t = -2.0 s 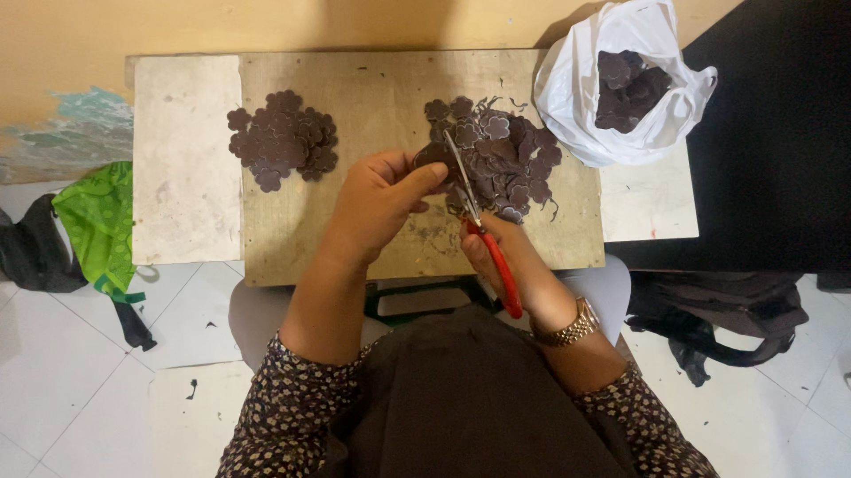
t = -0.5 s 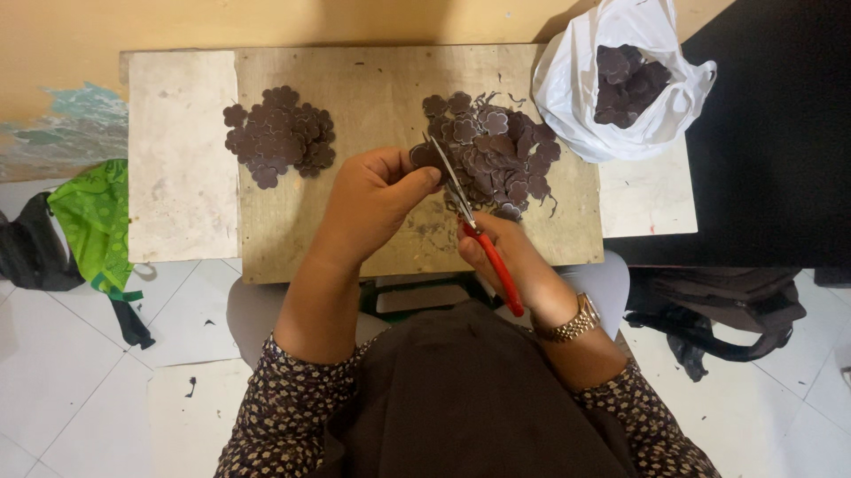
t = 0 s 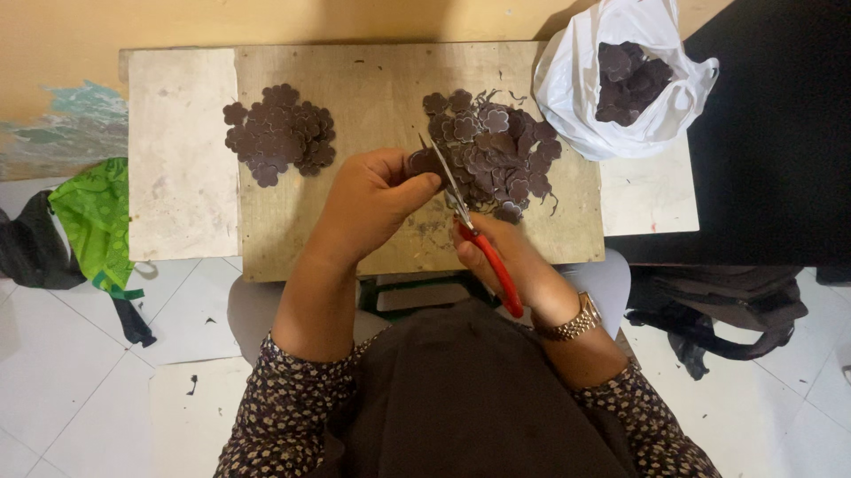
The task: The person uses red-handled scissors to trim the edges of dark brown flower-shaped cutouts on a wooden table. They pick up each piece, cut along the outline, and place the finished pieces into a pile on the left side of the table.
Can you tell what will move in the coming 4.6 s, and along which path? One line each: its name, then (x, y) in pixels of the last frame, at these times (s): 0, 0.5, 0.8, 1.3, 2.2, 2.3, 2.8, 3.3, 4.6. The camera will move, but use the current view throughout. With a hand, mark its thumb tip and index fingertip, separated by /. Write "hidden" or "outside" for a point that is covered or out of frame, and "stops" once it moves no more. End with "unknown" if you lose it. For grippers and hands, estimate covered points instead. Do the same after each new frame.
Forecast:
red-handled scissors: (465, 219) (468, 218) (468, 221) (465, 221) (471, 222) (472, 222) (484, 219) (484, 215) (471, 217)
dark brown flower-shaped cutout: (425, 166) (429, 164) (430, 165) (429, 167) (440, 169) (442, 169) (459, 180) (460, 178) (438, 180)
left hand: (433, 179)/(438, 183) (434, 177)/(441, 177) (429, 175)/(442, 178) (435, 178)/(441, 183) (441, 181)/(440, 180) (442, 183)/(444, 182) (460, 190)/(462, 185) (459, 179)/(459, 175) (432, 179)/(436, 177)
right hand: (459, 246)/(467, 254) (461, 239)/(468, 253) (471, 242)/(462, 259) (454, 249)/(465, 251) (465, 248)/(456, 249) (467, 249)/(456, 248) (485, 243)/(460, 242) (480, 232)/(466, 238) (463, 229)/(466, 247)

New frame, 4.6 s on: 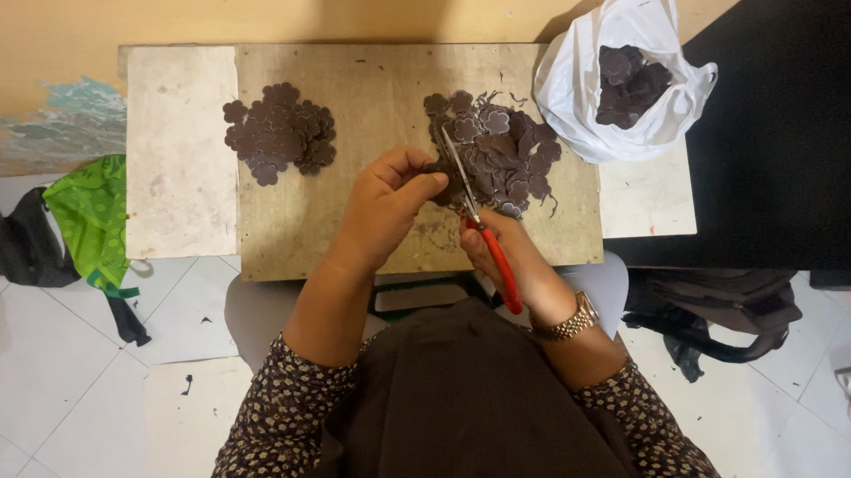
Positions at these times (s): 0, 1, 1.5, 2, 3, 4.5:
dark brown flower-shaped cutout: (441, 181) (437, 176) (440, 175) (441, 174) (426, 171) (435, 158)
right hand: (467, 230)/(469, 248) (463, 232)/(460, 243) (463, 229)/(462, 241) (465, 223)/(464, 244) (453, 248)/(456, 247) (462, 232)/(461, 249)

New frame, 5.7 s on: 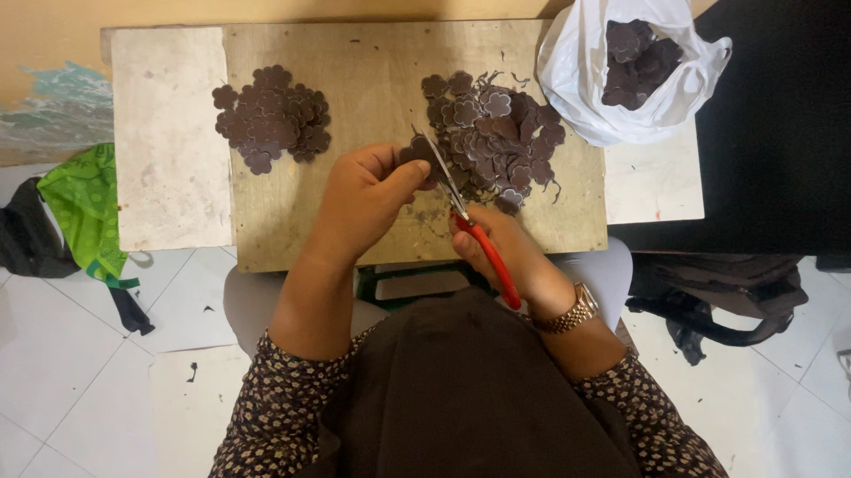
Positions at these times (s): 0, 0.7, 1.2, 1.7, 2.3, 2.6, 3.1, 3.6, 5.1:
dark brown flower-shaped cutout: (419, 158) (419, 166) (423, 165) (425, 168) (426, 169) (425, 168) (432, 171) (445, 179) (432, 177)
left hand: (421, 164)/(429, 173) (421, 175)/(430, 176) (427, 173)/(436, 174) (431, 180)/(437, 176) (430, 178)/(434, 172) (432, 178)/(435, 173) (438, 179)/(439, 177) (444, 176)/(446, 171) (429, 169)/(430, 172)

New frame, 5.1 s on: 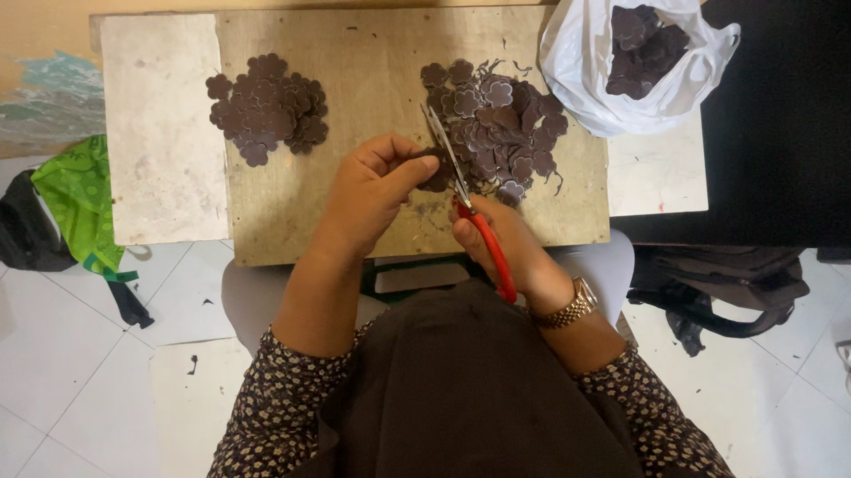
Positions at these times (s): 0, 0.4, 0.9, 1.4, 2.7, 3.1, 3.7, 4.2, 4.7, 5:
dark brown flower-shaped cutout: (432, 169) (422, 165) (419, 164) (420, 164) (411, 169) (408, 166) (414, 151) stops
left hand: (429, 160)/(430, 164) (421, 157)/(423, 158) (419, 156)/(422, 159) (420, 153)/(424, 155) (412, 160)/(414, 170) (410, 165)/(410, 166) (420, 166)/(421, 154) (423, 172)/(421, 159) (420, 172)/(417, 158) (415, 165)/(412, 153)
right hand: (457, 225)/(464, 235) (451, 227)/(461, 232) (452, 224)/(462, 236) (453, 227)/(460, 239) (450, 226)/(471, 247) (450, 225)/(469, 245) (447, 240)/(455, 240) stops

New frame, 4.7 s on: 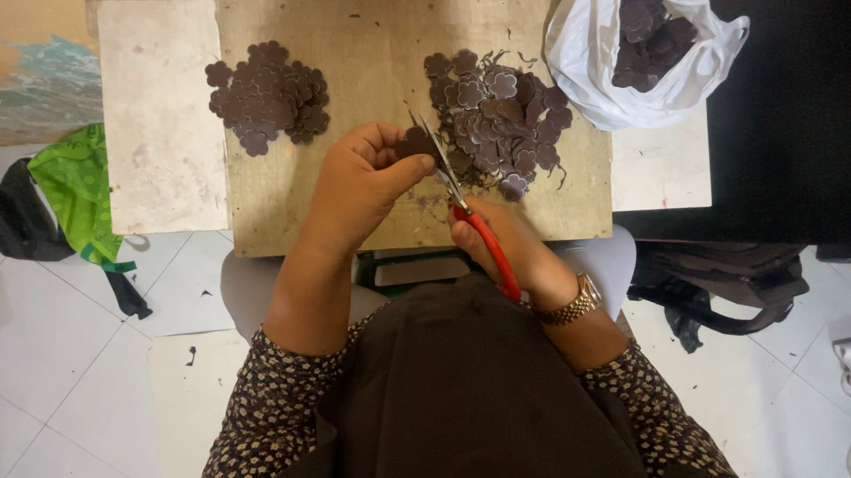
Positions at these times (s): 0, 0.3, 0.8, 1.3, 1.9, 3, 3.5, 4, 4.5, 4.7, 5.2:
dark brown flower-shaped cutout: (419, 146) (418, 145) (417, 144) (415, 143) (430, 152) (445, 163) (446, 162) (440, 163) (431, 163) (430, 165) (425, 166)
left hand: (424, 161)/(421, 146) (420, 153)/(417, 141) (425, 157)/(406, 134) (419, 152)/(404, 134) (432, 163)/(430, 156) (442, 167)/(438, 163) (444, 167)/(438, 163) (438, 157)/(441, 157) (431, 157)/(433, 157) (427, 157)/(431, 157) (423, 155)/(426, 160)

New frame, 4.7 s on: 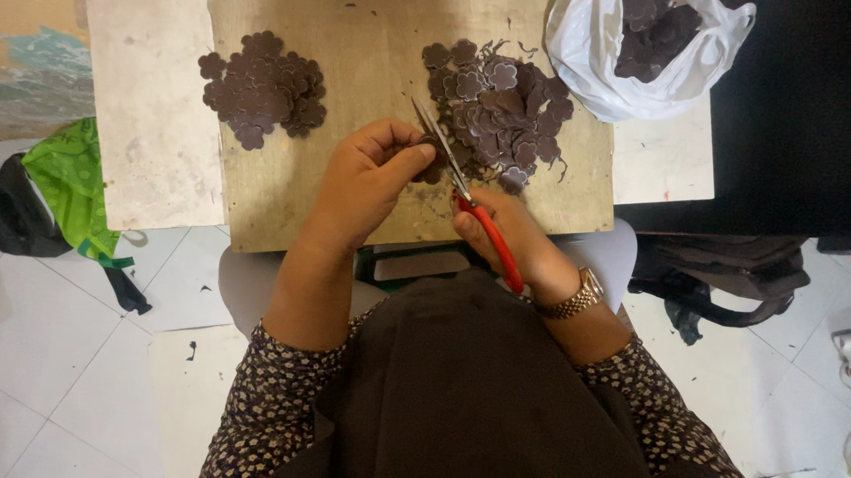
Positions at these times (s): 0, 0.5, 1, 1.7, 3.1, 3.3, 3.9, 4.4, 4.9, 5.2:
dark brown flower-shaped cutout: (428, 158) (423, 160) (421, 162) (415, 164) (418, 133) (418, 137) (417, 138) (411, 136) (420, 136) (422, 138)

